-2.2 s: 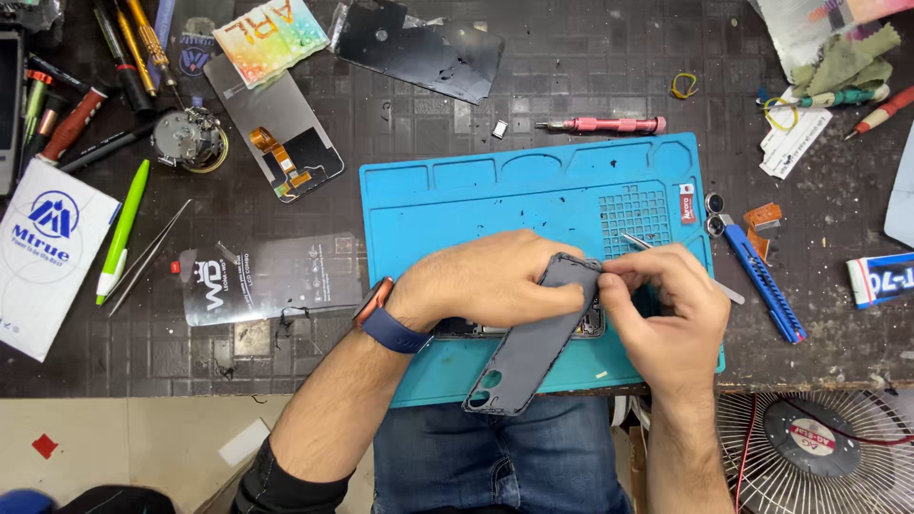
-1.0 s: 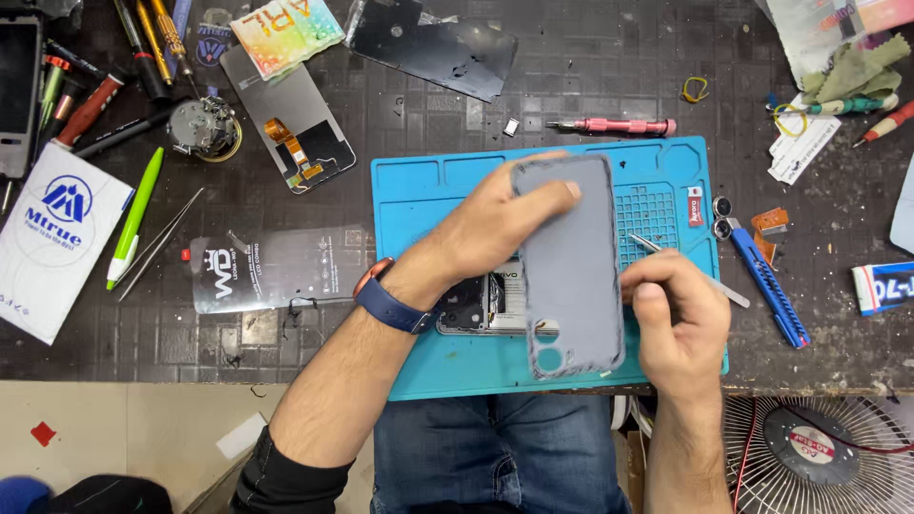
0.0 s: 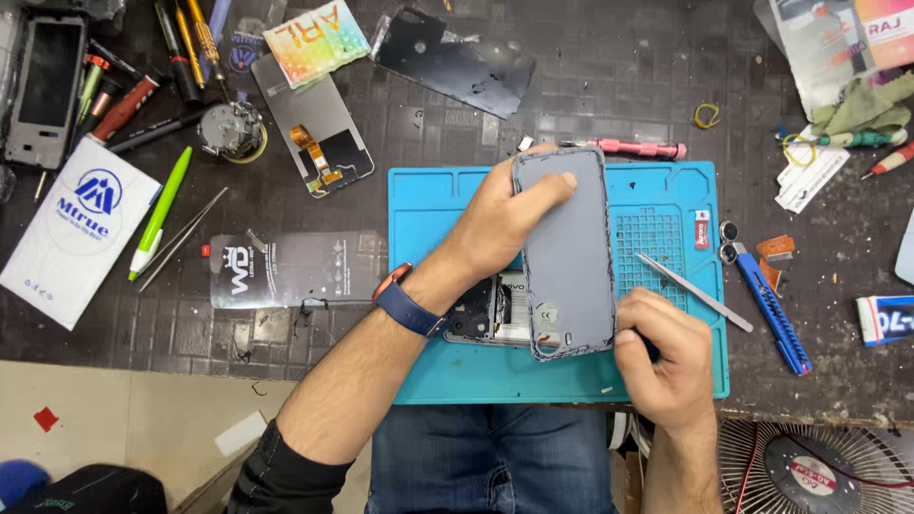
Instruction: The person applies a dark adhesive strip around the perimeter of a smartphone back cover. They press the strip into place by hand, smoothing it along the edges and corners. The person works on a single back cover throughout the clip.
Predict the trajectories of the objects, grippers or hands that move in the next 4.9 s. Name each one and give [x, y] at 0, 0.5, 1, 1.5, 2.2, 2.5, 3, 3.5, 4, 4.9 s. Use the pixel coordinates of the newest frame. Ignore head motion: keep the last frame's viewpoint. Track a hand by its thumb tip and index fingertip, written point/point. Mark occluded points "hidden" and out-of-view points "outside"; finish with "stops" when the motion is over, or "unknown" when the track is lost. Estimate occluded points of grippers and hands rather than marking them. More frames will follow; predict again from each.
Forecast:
dark gray smartphone back cover: [566, 253] [568, 264] [573, 300] [578, 306] [579, 302] [580, 307] [575, 307] [571, 309] [561, 307] [572, 311]
left hand: [568, 179]/[581, 183] [580, 186]/[579, 200] [600, 234]/[590, 240] [602, 251]/[587, 249] [603, 250]/[585, 251] [604, 248]/[583, 252] [598, 249]/[581, 254] [596, 256]/[582, 257] [586, 250]/[565, 254] [594, 264]/[576, 259]
right hand: [618, 335]/[618, 330] [603, 349]/[617, 349] [617, 321]/[619, 323] [617, 322]/[623, 330] [630, 318]/[624, 327] [620, 325]/[617, 325] [627, 321]/[616, 327] [608, 329]/[620, 332] [600, 324]/[613, 327] [614, 325]/[618, 328]

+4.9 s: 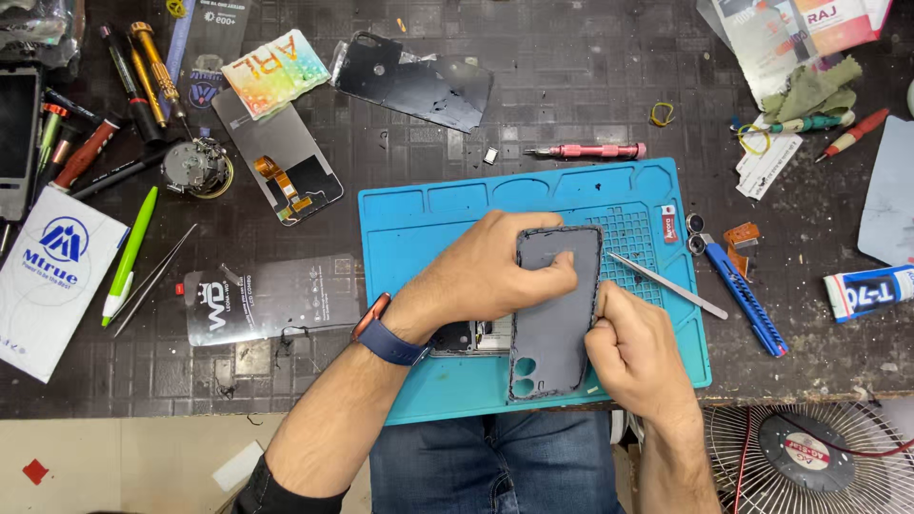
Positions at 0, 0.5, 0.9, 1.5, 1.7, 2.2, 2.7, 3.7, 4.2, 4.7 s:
dark gray smartphone back cover: [554, 314] [552, 297] [557, 293] [560, 302] [559, 301] [560, 296] [563, 297] [560, 300] [552, 287] [554, 291]
left hand: [570, 267]/[553, 263] [567, 243]/[555, 247] [572, 251]/[551, 245] [574, 258]/[556, 252] [572, 258]/[556, 253] [566, 257]/[549, 256] [568, 258]/[556, 252] [568, 260]/[555, 251] [562, 245]/[543, 244] [562, 246]/[547, 242]
right hand: [598, 323]/[601, 326] [609, 316]/[601, 311] [598, 304]/[603, 295] [598, 308]/[605, 311] [598, 308]/[608, 313] [605, 299]/[614, 300] [618, 297]/[623, 299] [674, 288]/[663, 289] [588, 292]/[599, 283] [598, 287]/[603, 280]

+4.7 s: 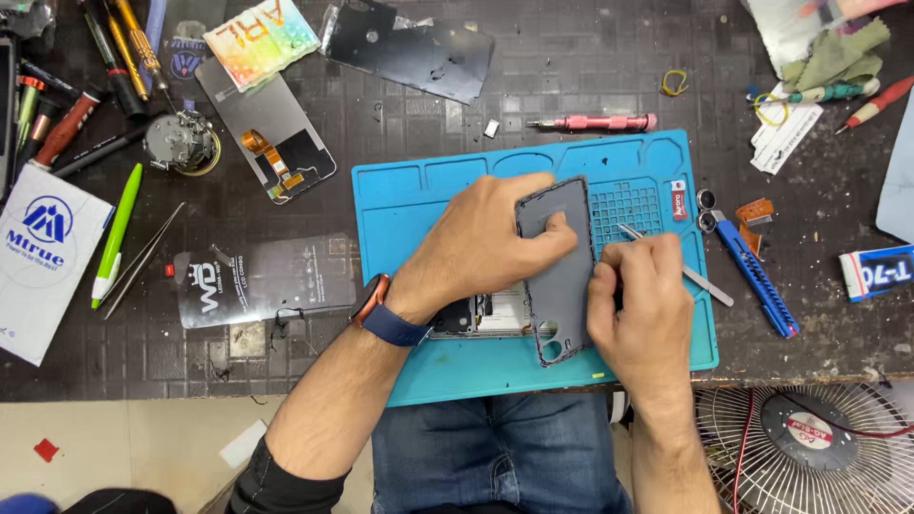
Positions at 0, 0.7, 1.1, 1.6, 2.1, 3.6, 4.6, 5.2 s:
dark gray smartphone back cover: [557, 271] [560, 285] [552, 283] [554, 281] [550, 284] [563, 285] [556, 258] [580, 299]
left hand: [565, 225]/[550, 221] [572, 243]/[561, 227] [570, 233]/[553, 234] [566, 238]/[554, 227] [564, 241]/[556, 222] [565, 238]/[552, 235] [558, 205]/[544, 205] [570, 265]/[580, 223]
right hand: [603, 267]/[608, 260] [686, 263]/[659, 300] [589, 288]/[599, 283] [597, 283]/[599, 278] [596, 286]/[594, 280] [608, 277]/[615, 278] [651, 263]/[645, 264] [612, 281]/[620, 267]

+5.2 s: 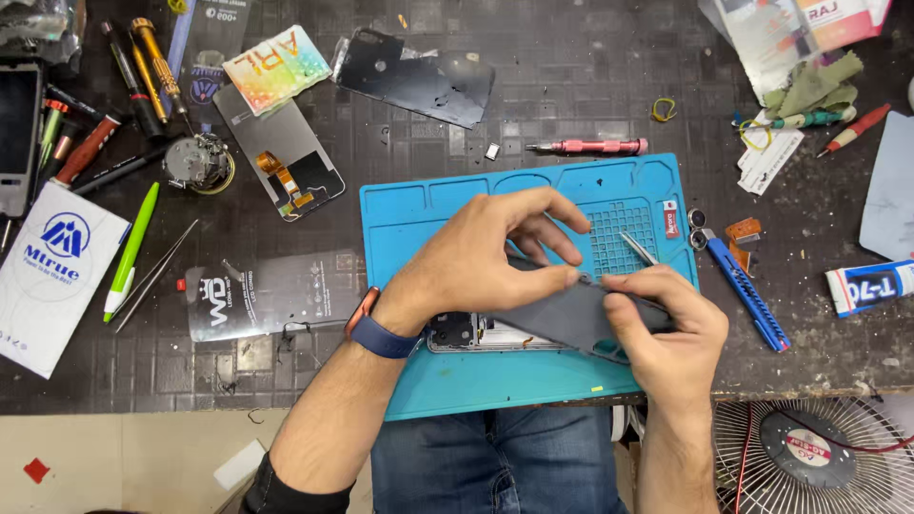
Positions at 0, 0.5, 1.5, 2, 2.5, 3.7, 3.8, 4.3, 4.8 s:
left hand: [568, 280]/[577, 241] [575, 291]/[575, 282] [565, 300]/[571, 294] [569, 298]/[573, 295] [565, 297]/[574, 292] [560, 305]/[562, 300] [559, 304]/[562, 298] [567, 307]/[564, 303] [560, 303]/[565, 298]
right hand: [610, 297]/[617, 283] [595, 298]/[600, 283] [594, 305]/[600, 292] [596, 302]/[600, 291] [596, 303]/[601, 290] [588, 308]/[596, 296] stops

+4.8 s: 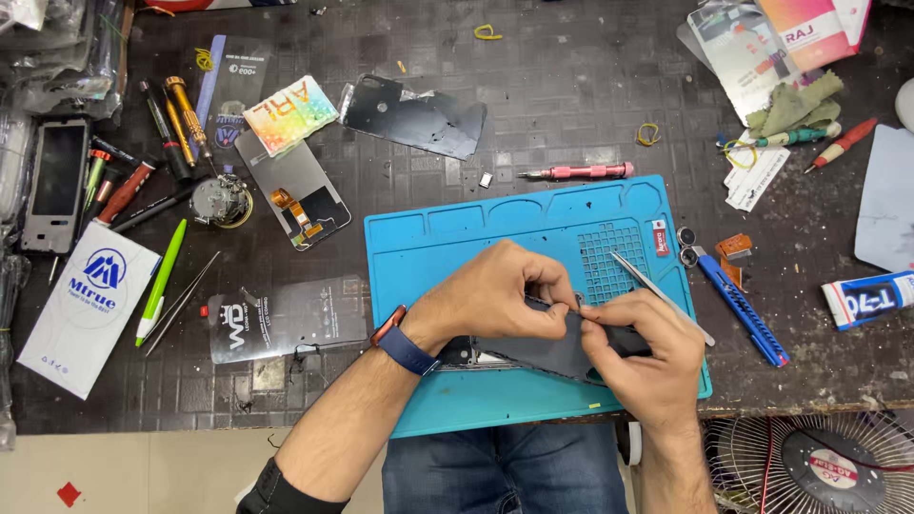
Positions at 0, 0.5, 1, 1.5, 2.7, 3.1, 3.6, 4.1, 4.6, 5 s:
left hand: [558, 321]/[564, 316] [556, 318]/[569, 315] [553, 313]/[572, 312] [572, 311]/[567, 301] [570, 275]/[560, 269] [566, 284]/[552, 274] [561, 314]/[561, 309] [554, 313]/[563, 310] [558, 317]/[555, 314] [557, 310]/[554, 300]

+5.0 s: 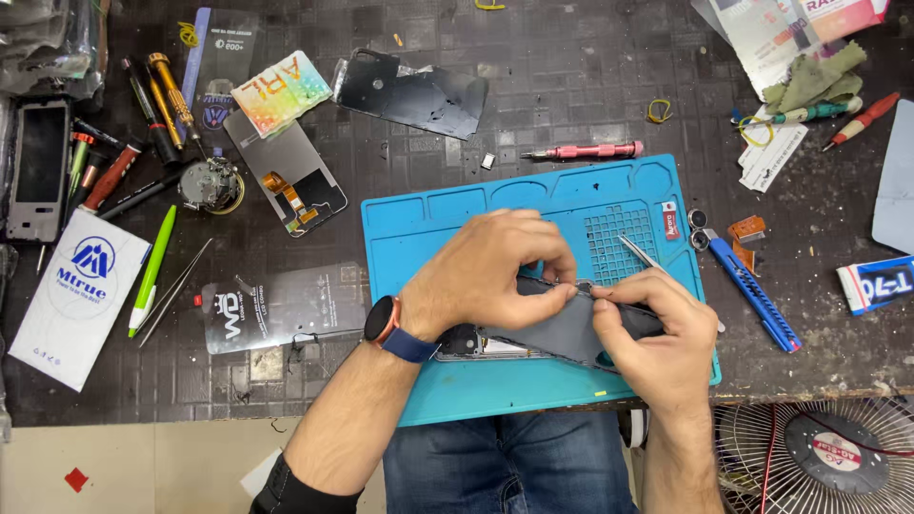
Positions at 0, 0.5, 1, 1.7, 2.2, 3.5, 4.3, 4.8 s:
dark gray smartphone back cover: [571, 324] [562, 325] [565, 322] [566, 321] [564, 325] [589, 283] [635, 269] [637, 260]
left hand: [562, 296]/[558, 286] [550, 294]/[541, 292] [548, 283]/[539, 278] [531, 219]/[513, 225] [453, 162]/[452, 162] [542, 236]/[526, 251] [570, 259]/[557, 274] [573, 267]/[568, 262]
right hand: [600, 302]/[605, 295] [585, 298]/[586, 291] [592, 293]/[590, 286] [594, 291]/[593, 286] [597, 292]/[594, 289] [631, 313]/[642, 318] [668, 305]/[665, 318] [653, 305]/[658, 316]

